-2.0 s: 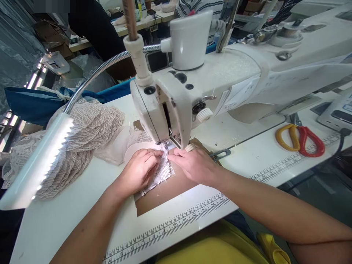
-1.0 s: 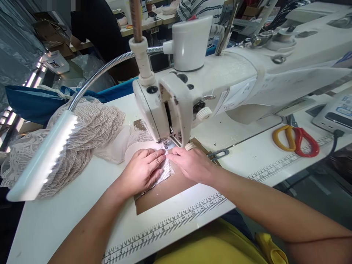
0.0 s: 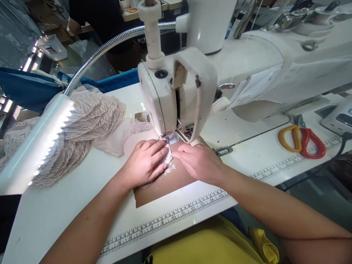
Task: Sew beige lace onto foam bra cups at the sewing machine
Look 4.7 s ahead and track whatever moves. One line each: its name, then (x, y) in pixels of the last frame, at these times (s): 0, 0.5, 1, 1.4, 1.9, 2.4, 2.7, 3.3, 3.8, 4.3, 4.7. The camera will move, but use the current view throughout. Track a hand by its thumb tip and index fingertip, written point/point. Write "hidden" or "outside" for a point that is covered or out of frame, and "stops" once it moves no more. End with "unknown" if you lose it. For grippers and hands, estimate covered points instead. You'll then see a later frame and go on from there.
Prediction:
foam bra cup with beige lace: (147, 153) (148, 151) (146, 145) (144, 141) (141, 139) (151, 156) (151, 158) (150, 154) (149, 154) (148, 149) (145, 143)
left hand: (166, 164)/(171, 149) (167, 165)/(172, 151) (165, 161)/(171, 149) (163, 156)/(170, 148) (160, 152)/(164, 143) (164, 165)/(163, 158) (170, 167)/(173, 155) (168, 164)/(171, 153) (167, 165)/(171, 151) (166, 161)/(170, 149) (160, 154)/(167, 144)
right hand: (182, 156)/(172, 155) (181, 161)/(173, 160) (184, 160)/(178, 162) (184, 153)/(173, 151) (181, 151)/(172, 150) (183, 151)/(174, 149) (181, 152)/(174, 152) (182, 156)/(176, 157) (178, 164)/(182, 167) (178, 161)/(174, 160) (173, 159)/(171, 154)

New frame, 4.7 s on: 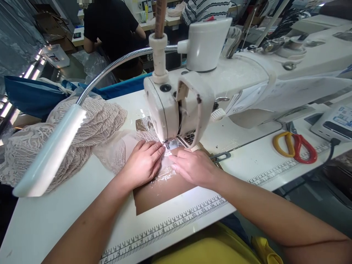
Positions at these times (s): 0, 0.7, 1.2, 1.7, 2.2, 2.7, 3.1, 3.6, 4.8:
foam bra cup with beige lace: (146, 149) (139, 150) (144, 176) (153, 185) (156, 191) (160, 205) (167, 200) (162, 187) (156, 174)
small black thread snips: (221, 158) (221, 158) (207, 163) (199, 158) (195, 152) (171, 165) (178, 162) (183, 160) (175, 166)
left hand: (161, 159)/(168, 150) (161, 158)/(160, 145) (158, 193)/(170, 188) (149, 167)/(143, 146) (149, 171)/(150, 155) (161, 181)/(162, 170) (157, 177)/(154, 176) (156, 155)/(156, 149) (161, 164)/(166, 150)
right hand: (173, 165)/(171, 160) (172, 162)/(167, 156) (210, 168)/(201, 161) (218, 163)/(205, 159) (203, 158)/(195, 150) (176, 170)/(162, 165) (174, 168)/(178, 169) (180, 164)/(184, 167) (180, 164)/(175, 162)

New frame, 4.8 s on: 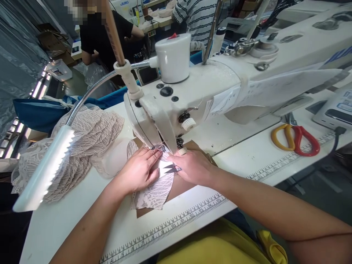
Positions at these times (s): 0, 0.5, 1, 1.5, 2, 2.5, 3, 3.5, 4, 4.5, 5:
foam bra cup with beige lace: (153, 177) (152, 176) (150, 173) (148, 168) (148, 168) (147, 168) (147, 166) (147, 165) (145, 159) (162, 208) (160, 211)
small black thread snips: (172, 168) (172, 169) (173, 170) (173, 173) (173, 172) (173, 176) (173, 170) (176, 177) (173, 168) (173, 170) (166, 168)
left hand: (157, 168)/(162, 153) (152, 165)/(160, 154) (161, 167)/(165, 157) (159, 162)/(163, 158) (158, 162)/(161, 155) (159, 170)/(167, 161) (162, 170)/(165, 156) (161, 172)/(167, 160) (159, 165)/(158, 151) (163, 210)/(163, 180) (164, 182)/(162, 183)
right hand: (176, 166)/(172, 164) (176, 169)/(167, 162) (179, 166)/(168, 161) (179, 166)/(167, 162) (177, 164)/(166, 160) (178, 166)/(168, 165) (178, 163)/(168, 156) (180, 168)/(170, 166) (178, 166)/(167, 159) (167, 172)/(158, 163) (168, 175)/(157, 165)

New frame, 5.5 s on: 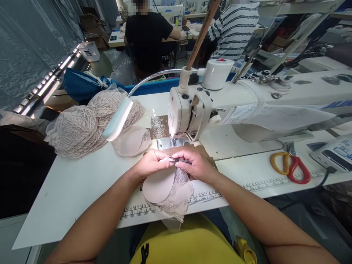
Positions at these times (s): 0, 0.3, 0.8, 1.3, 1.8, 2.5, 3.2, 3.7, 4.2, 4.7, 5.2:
foam bra cup with beige lace: (166, 187) (168, 188) (175, 190) (163, 193) (168, 198) (165, 196) (179, 199) (186, 199) stops
foam bra cup with beige lace: (132, 141) (132, 141) (132, 141) (132, 141) (132, 141) (142, 144) (141, 181) (144, 191) (146, 191) (146, 193) (144, 184)
small black thread snips: (180, 161) (177, 157) (187, 164) (181, 165) (179, 167) (169, 191) (170, 157) (169, 156) (167, 162) (165, 164) (164, 156)
right hand: (176, 163)/(171, 158) (175, 162)/(172, 155) (183, 172)/(186, 173) (180, 165)/(173, 165) (175, 171)/(169, 166) (177, 186)/(168, 186) (160, 163)/(169, 165) (164, 161)/(160, 157) (162, 165)/(159, 161) (160, 166)/(158, 159) (160, 160)/(162, 165)

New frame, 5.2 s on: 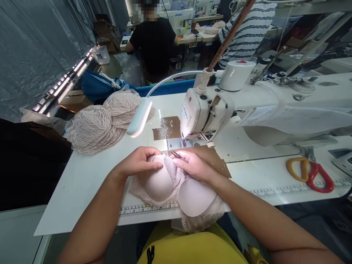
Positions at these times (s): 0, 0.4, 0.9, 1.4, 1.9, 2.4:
foam bra cup with beige lace: (157, 182) (160, 182) (161, 183) (163, 183) (166, 183) (166, 182)
left hand: (164, 164)/(162, 163) (173, 161)/(169, 164) (174, 162)/(173, 165) (177, 163)/(172, 168) (172, 163)/(168, 165) (173, 162)/(174, 165)
right hand: (173, 159)/(174, 164) (177, 158)/(173, 156) (176, 162)/(171, 158) (175, 160)/(174, 158) (175, 161)/(178, 164) (180, 160)/(176, 158)

